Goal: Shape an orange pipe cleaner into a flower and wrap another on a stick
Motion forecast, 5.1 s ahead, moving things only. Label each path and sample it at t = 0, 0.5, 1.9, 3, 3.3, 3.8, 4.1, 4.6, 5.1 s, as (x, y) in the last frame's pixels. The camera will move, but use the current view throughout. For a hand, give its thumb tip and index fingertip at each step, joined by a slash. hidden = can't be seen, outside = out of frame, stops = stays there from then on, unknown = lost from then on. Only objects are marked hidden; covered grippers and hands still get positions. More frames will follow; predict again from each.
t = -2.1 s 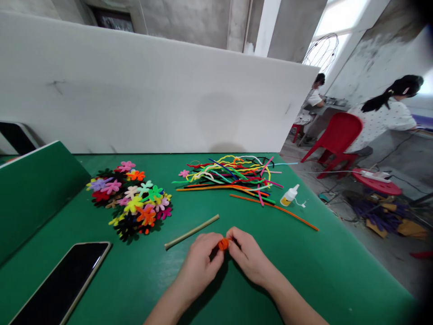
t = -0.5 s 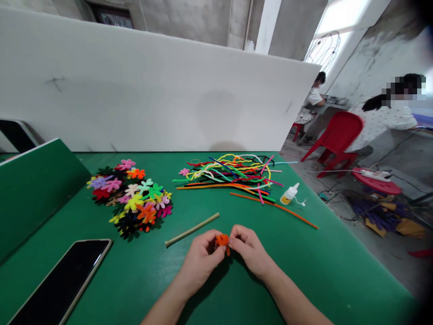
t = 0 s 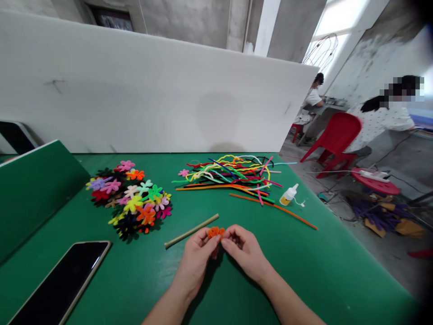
left hand: (222, 235)/(221, 238) (224, 238)/(223, 240) (227, 242)/(224, 245) (220, 233)/(220, 233) (223, 240)/(227, 236) (225, 241)/(229, 240) (225, 241)/(227, 239) (228, 243)/(231, 239) (227, 239)/(229, 242)
right hand: (223, 239)/(225, 244) (224, 238)/(230, 250) (225, 237)/(228, 241) (231, 232)/(230, 233) (228, 237)/(226, 240) (229, 234)/(231, 242) (229, 233)/(232, 241) (228, 235)/(231, 243) (230, 231)/(230, 232)

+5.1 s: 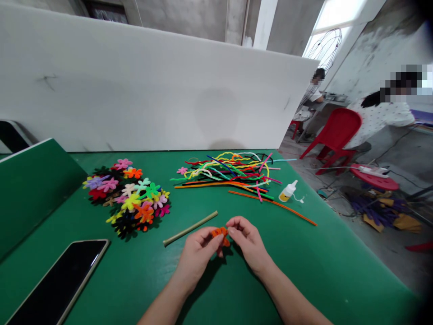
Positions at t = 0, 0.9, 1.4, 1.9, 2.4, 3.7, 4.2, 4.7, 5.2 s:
orange pipe cleaner flower: (221, 236) (217, 235) (218, 234) (222, 241) (221, 245) (224, 240) (222, 240) (221, 240) (219, 237)
right hand: (229, 228)/(229, 229) (223, 236)/(225, 231) (219, 240)/(221, 239) (226, 235)/(222, 233) (229, 238)/(222, 239) (232, 230)/(223, 227) (226, 237)/(221, 237) (226, 237)/(222, 239) (226, 236)/(221, 235)

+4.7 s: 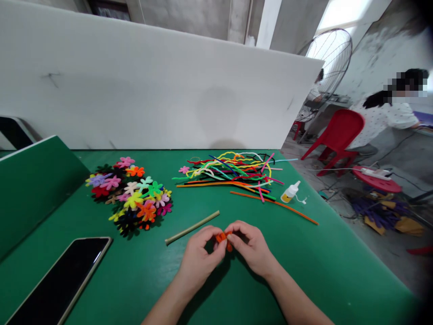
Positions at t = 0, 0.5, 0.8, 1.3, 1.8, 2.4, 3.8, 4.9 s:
orange pipe cleaner flower: (224, 240) (222, 237) (222, 237) (224, 248) (222, 241) (224, 239) (222, 241) (226, 231)
right hand: (229, 236)/(225, 238) (229, 236)/(224, 234) (230, 237)/(225, 236) (229, 244)/(228, 248) (229, 238)/(229, 246) (229, 234)/(226, 236) (228, 233)/(231, 241) (230, 235)/(229, 237)

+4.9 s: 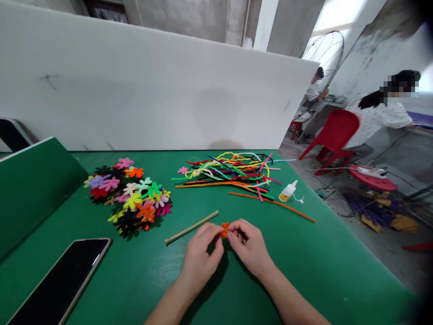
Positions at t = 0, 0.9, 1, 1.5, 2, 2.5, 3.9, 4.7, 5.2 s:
left hand: (221, 239)/(228, 235) (224, 237)/(227, 238) (224, 237)/(227, 239) (220, 235)/(221, 233) (215, 227)/(214, 227) (221, 231)/(219, 234) (223, 235)/(225, 238) (223, 235)/(222, 234) (223, 234)/(221, 235)
right hand: (229, 234)/(227, 236) (229, 230)/(233, 236) (229, 229)/(233, 235) (227, 236)/(226, 239) (239, 222)/(237, 220) (229, 227)/(230, 233) (229, 237)/(223, 236) (227, 230)/(231, 236) (228, 233)/(230, 237)

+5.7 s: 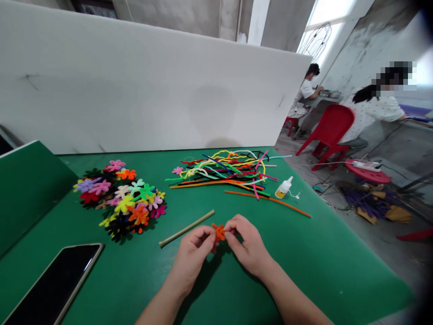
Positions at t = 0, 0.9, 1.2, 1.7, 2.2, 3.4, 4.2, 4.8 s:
left hand: (218, 235)/(219, 242) (216, 232)/(217, 223) (221, 238)/(223, 231) (219, 235)/(217, 238) (220, 239)/(220, 240) (219, 234)/(216, 238) (219, 239)/(223, 239) (220, 237)/(222, 243)

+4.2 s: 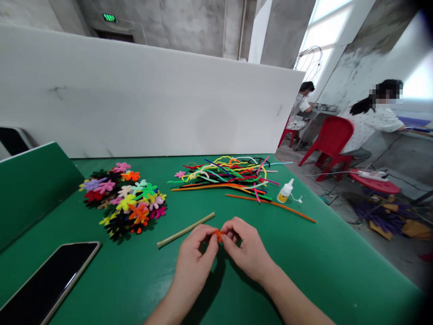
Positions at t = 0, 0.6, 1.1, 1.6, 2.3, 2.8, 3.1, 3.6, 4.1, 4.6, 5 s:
left hand: (219, 237)/(223, 238) (219, 235)/(221, 241) (220, 233)/(221, 237) (228, 234)/(226, 234) (223, 234)/(222, 238) (224, 239)/(223, 240) (219, 232)/(218, 234) (218, 231)/(215, 234) (224, 239)/(222, 244) (220, 233)/(221, 232) (221, 233)/(222, 235)

